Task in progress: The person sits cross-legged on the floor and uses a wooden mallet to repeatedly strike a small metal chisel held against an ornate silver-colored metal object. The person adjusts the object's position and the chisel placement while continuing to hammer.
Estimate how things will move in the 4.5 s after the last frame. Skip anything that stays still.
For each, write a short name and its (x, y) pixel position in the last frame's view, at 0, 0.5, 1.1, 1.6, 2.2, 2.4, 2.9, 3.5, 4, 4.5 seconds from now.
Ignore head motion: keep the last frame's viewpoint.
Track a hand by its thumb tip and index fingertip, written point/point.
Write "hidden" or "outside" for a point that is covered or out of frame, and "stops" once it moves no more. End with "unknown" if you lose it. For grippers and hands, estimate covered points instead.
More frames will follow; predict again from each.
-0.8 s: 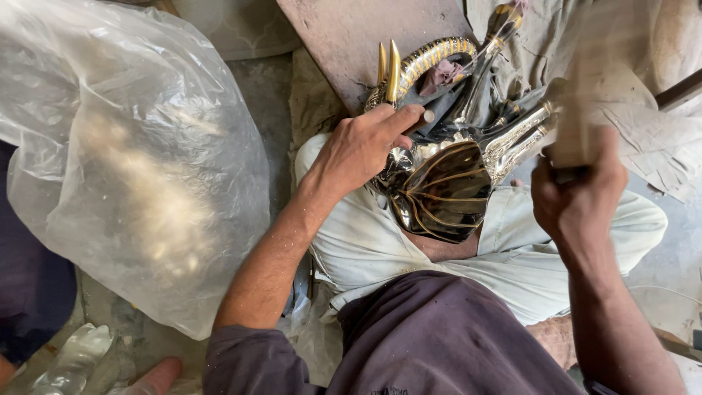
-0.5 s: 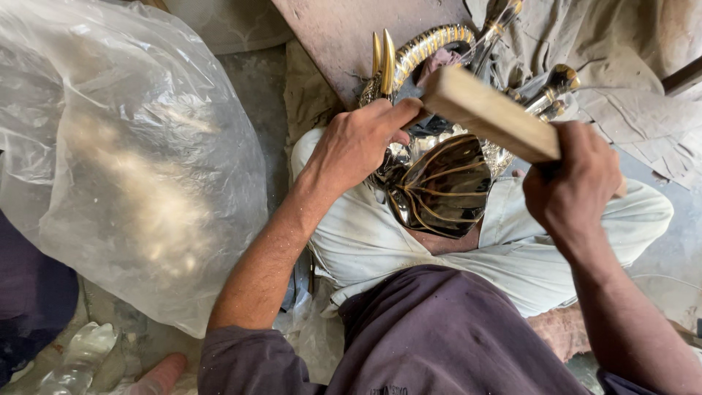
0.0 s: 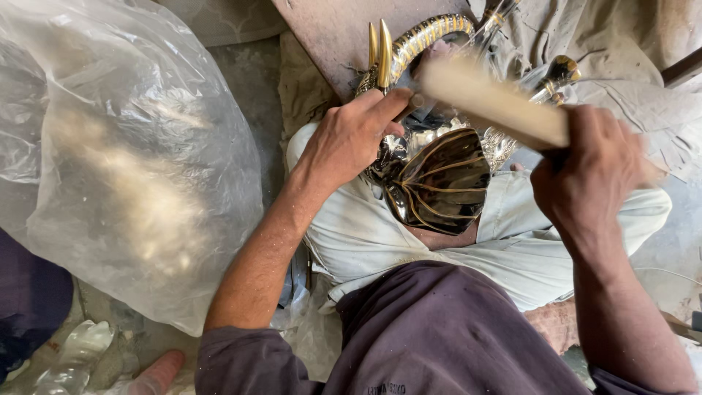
wooden block mallet: (521, 115) (509, 103) (516, 66) (436, 66) (508, 90) (551, 116) (511, 108) (504, 151) (504, 124) (527, 150)
small metal chisel: (410, 104) (408, 103) (344, 93) (354, 110) (344, 153) (359, 139) (405, 132) (401, 140) (397, 131) (414, 146)
left hand: (389, 119)/(413, 88) (382, 119)/(404, 98) (367, 104)/(352, 102) (376, 120)/(356, 106) (363, 157)/(346, 138) (379, 150)/(362, 129) (412, 148)/(406, 120) (407, 152)/(404, 125) (406, 152)/(395, 131) (401, 161)/(414, 141)
right hand: (556, 138)/(572, 123) (547, 144)/(556, 130) (566, 118)/(568, 107) (524, 72)/(524, 67) (563, 135)/(564, 111) (544, 178)/(561, 158) (537, 157)/(545, 141) (545, 166)/(544, 159) (543, 169)/(553, 151) (547, 202)/(557, 180)

